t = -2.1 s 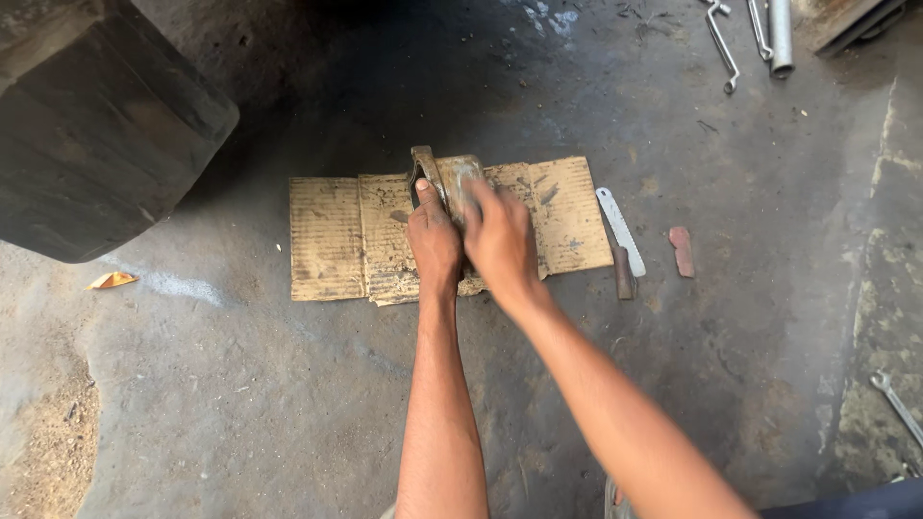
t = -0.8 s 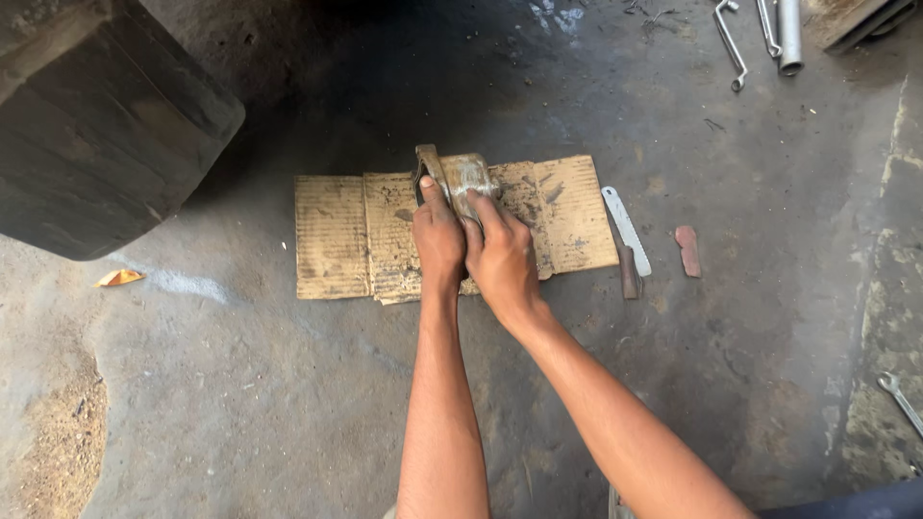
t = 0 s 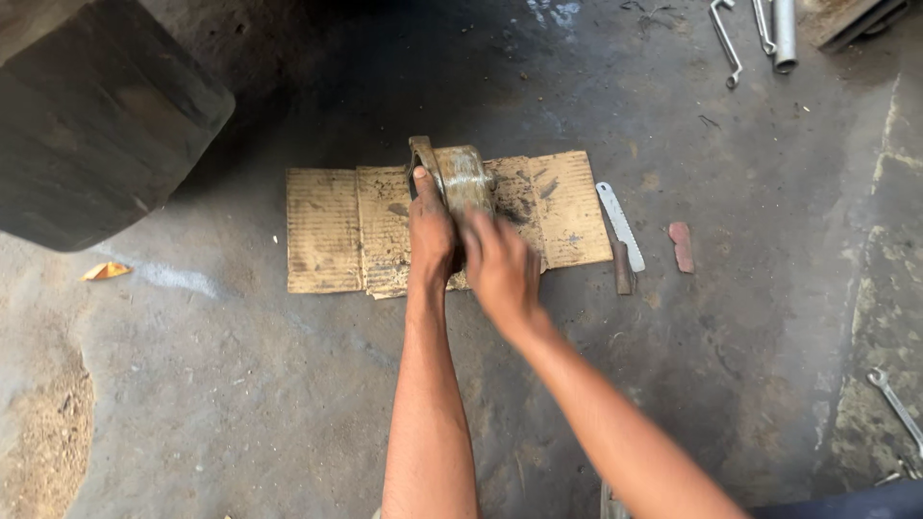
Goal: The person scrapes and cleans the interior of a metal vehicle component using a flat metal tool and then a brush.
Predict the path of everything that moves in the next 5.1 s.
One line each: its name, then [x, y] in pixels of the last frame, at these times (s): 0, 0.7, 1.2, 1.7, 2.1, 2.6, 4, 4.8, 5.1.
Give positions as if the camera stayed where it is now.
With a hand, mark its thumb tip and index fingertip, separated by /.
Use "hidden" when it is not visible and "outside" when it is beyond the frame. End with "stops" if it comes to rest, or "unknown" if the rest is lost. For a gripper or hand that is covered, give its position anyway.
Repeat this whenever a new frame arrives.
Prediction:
long flat metal scraper with a hole: [622, 226] [622, 226] [622, 226] [622, 226] [622, 226] [622, 226] [548, 141] [525, 123] [522, 127]
short flat metal blade: hidden hidden hidden hidden hidden [528, 287] [514, 315] stops
left hand: [416, 174]/[468, 196] [415, 174]/[465, 188] [422, 167]/[468, 204] [420, 167]/[462, 193] [422, 168]/[464, 207] [422, 161]/[453, 206] [429, 158]/[441, 171] [430, 155]/[459, 197] [428, 159]/[454, 201]
right hand: [470, 226]/[469, 203] [468, 227]/[467, 201] [476, 205]/[473, 180] [472, 238]/[470, 207] [475, 238]/[473, 210] [510, 290]/[513, 271] [537, 128]/[526, 110] [573, 111]/[511, 149] [558, 112]/[501, 154]

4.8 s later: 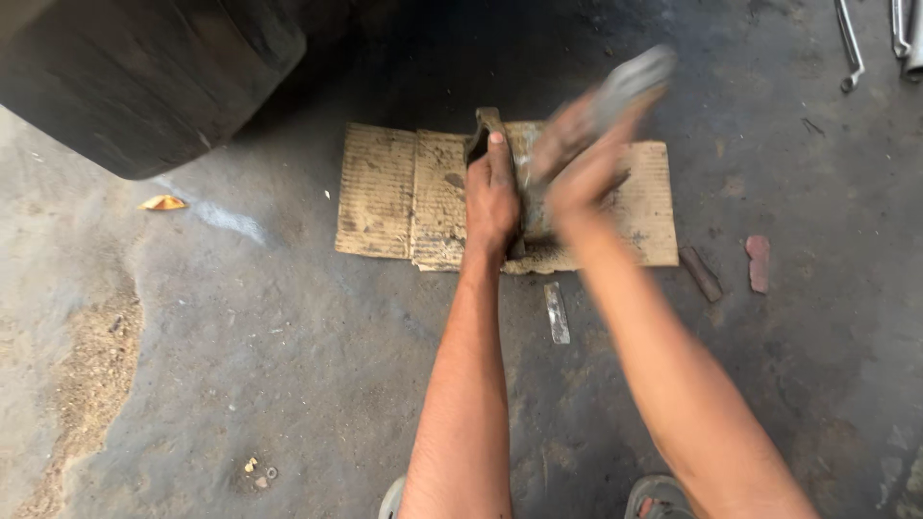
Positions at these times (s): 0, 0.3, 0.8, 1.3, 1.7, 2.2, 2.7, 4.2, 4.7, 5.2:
long flat metal scraper with a hole: [606, 110] [601, 113] [619, 98] [587, 127] [624, 99] [590, 130] [608, 120] [611, 105] [629, 96] [563, 111]
left hand: [494, 133]/[516, 181] [491, 137]/[511, 185] [486, 140]/[499, 189] [492, 136]/[510, 188] [492, 140]/[508, 189] [492, 139]/[509, 188] [495, 139]/[507, 191] [490, 143]/[500, 194] [489, 145]/[499, 196] [486, 145]/[510, 186]
right hand: [667, 101]/[585, 137] [649, 101]/[573, 141] [670, 83]/[599, 126] [628, 117]/[566, 153] [675, 91]/[602, 127] [629, 123]/[567, 155] [648, 116]/[579, 137] [656, 100]/[586, 124] [676, 94]/[606, 121] [602, 97]/[539, 140]

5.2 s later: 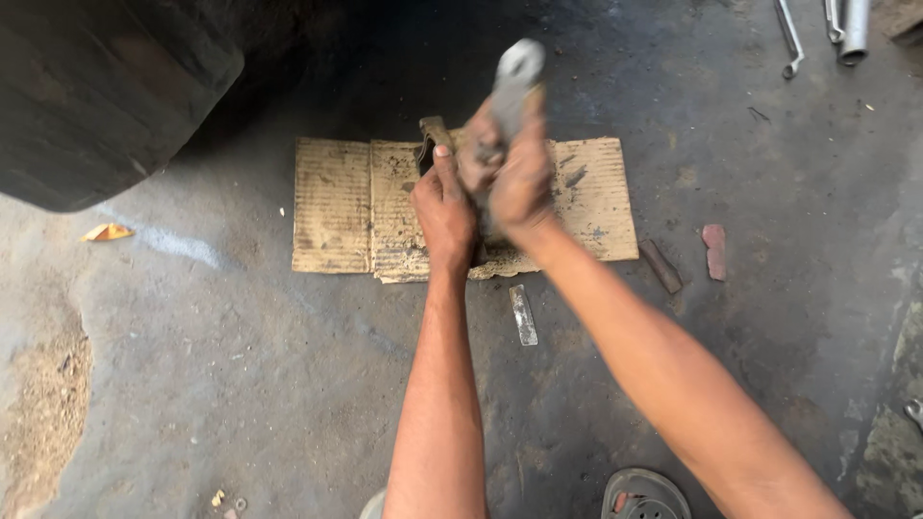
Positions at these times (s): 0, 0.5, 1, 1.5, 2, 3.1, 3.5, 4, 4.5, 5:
grimy metal vehicle housing: [464, 176] [474, 181] [480, 187] [477, 189] [464, 171] [481, 183] [475, 175] [484, 183] [483, 182] [482, 173]
long flat metal scraper with a hole: [509, 112] [533, 129] [573, 103] [536, 116] [509, 134] [572, 111] [532, 157] [593, 146] [576, 144] [547, 174]
right hand: [549, 95]/[490, 142] [574, 103]/[517, 149] [623, 90]/[556, 126] [580, 100]/[524, 146] [542, 106]/[499, 157] [618, 97]/[554, 137] [569, 132]/[521, 181] [640, 135]/[577, 168] [623, 133]/[560, 165] [591, 157]/[534, 195]

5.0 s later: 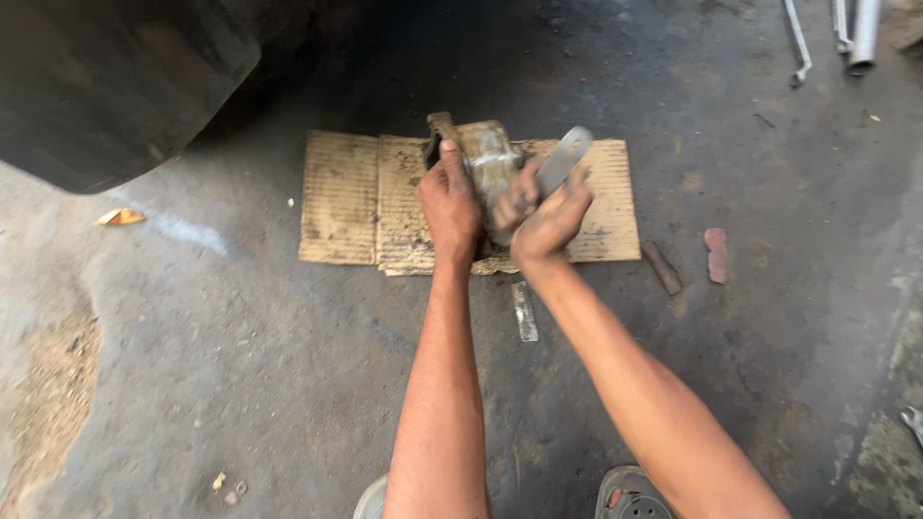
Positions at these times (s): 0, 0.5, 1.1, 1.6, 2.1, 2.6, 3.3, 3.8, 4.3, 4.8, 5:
long flat metal scraper with a hole: [549, 176] [562, 223] [524, 230] [507, 242] [501, 262] [510, 253] [504, 247] [503, 250] [498, 266] [500, 256] [515, 229]
left hand: [448, 141]/[468, 188] [449, 139]/[466, 194] [445, 142]/[476, 181] [444, 142]/[469, 182] [441, 143]/[472, 179] [438, 136]/[460, 177] [451, 139]/[469, 177] stops
right hand: [593, 160]/[537, 196] [584, 202]/[550, 217] [531, 230]/[530, 222] [506, 242]/[508, 244] [503, 242]/[491, 276] [512, 229]/[508, 267] [509, 226]/[503, 266] [505, 226]/[499, 264] [506, 235]/[487, 268] [510, 220]/[498, 255] [524, 208]/[510, 240]

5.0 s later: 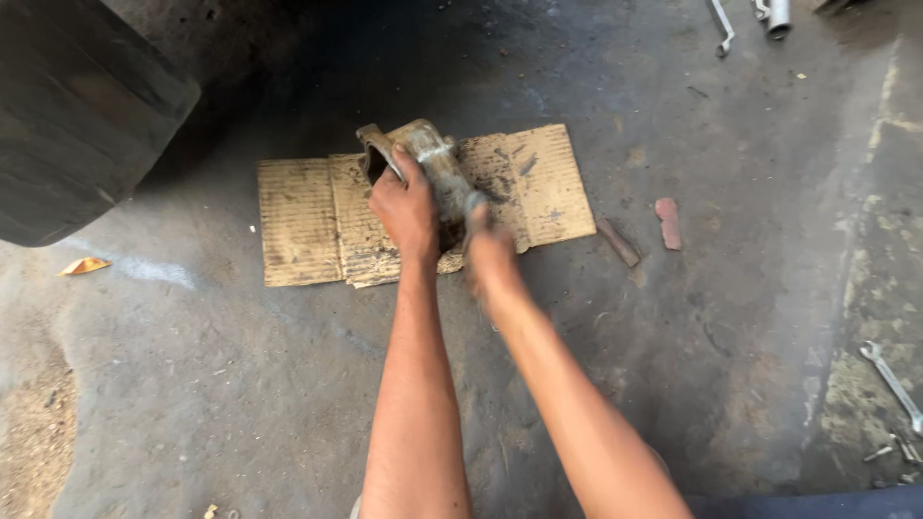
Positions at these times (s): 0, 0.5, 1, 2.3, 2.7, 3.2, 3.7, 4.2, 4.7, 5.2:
grimy metal vehicle housing: [436, 173] [443, 199] [439, 208] [444, 195] [416, 200] [397, 203] [394, 214] [419, 214] [411, 204] [426, 209]
long flat metal scraper with a hole: [475, 231] [497, 232] [472, 202] [530, 254] [551, 204] [393, 62] [363, 158] [398, 103] [426, 171] [440, 100]
left hand: [399, 149]/[422, 181] [436, 150]/[430, 182] [412, 153]/[411, 204] [411, 168]/[420, 214] [364, 150]/[394, 162] [332, 175]/[359, 183] [344, 168]/[370, 189] [371, 166]/[395, 181] [377, 161]/[401, 168] [384, 158]/[404, 175]
right hand: [480, 210]/[471, 242] [495, 232]/[497, 233] [475, 210]/[478, 213] [524, 228]/[519, 228] [599, 142]/[553, 200] [440, 20]/[401, 111] [382, 125]/[389, 179] [422, 77]/[415, 153] [450, 121]/[442, 193] [464, 89]/[447, 155]

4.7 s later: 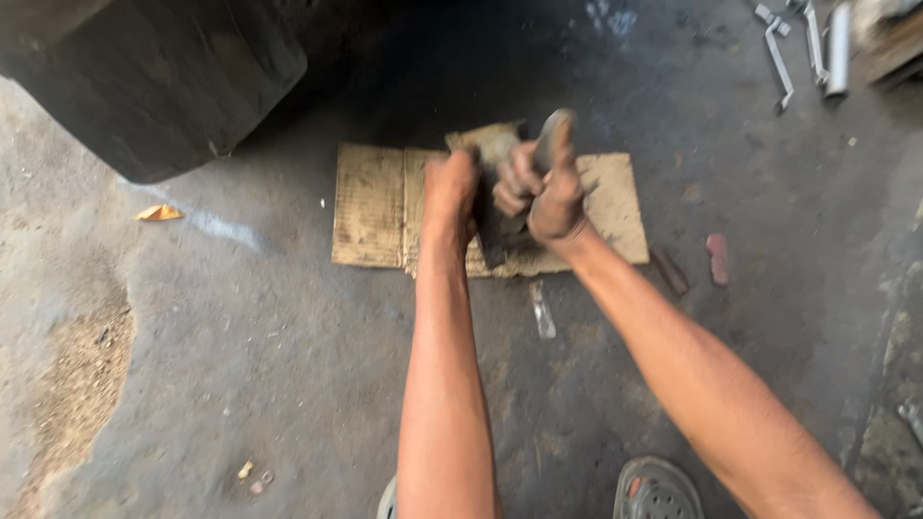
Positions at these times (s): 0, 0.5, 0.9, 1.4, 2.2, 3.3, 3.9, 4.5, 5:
grimy metal vehicle housing: [493, 190] [507, 197] [508, 193] [496, 192] [488, 184] [515, 193] [514, 188] stops
long flat metal scraper with a hole: [544, 153] [575, 90] [575, 96] [557, 163] [552, 144] [585, 143] [577, 157] [580, 144] [576, 138]
left hand: [472, 145]/[489, 156] [478, 144]/[491, 162] [481, 141]/[494, 160] [483, 148]/[497, 159] [459, 129]/[470, 151] [514, 134]/[538, 140] [519, 136]/[540, 143] [509, 137]/[528, 144] [504, 141]/[516, 165]
right hand: [584, 109]/[548, 176] [610, 81]/[561, 142] [616, 69]/[569, 136] [594, 120]/[556, 178] [613, 103]/[549, 155] [652, 108]/[582, 164] [628, 125]/[572, 186] [628, 130]/[561, 187] [631, 121]/[565, 178]

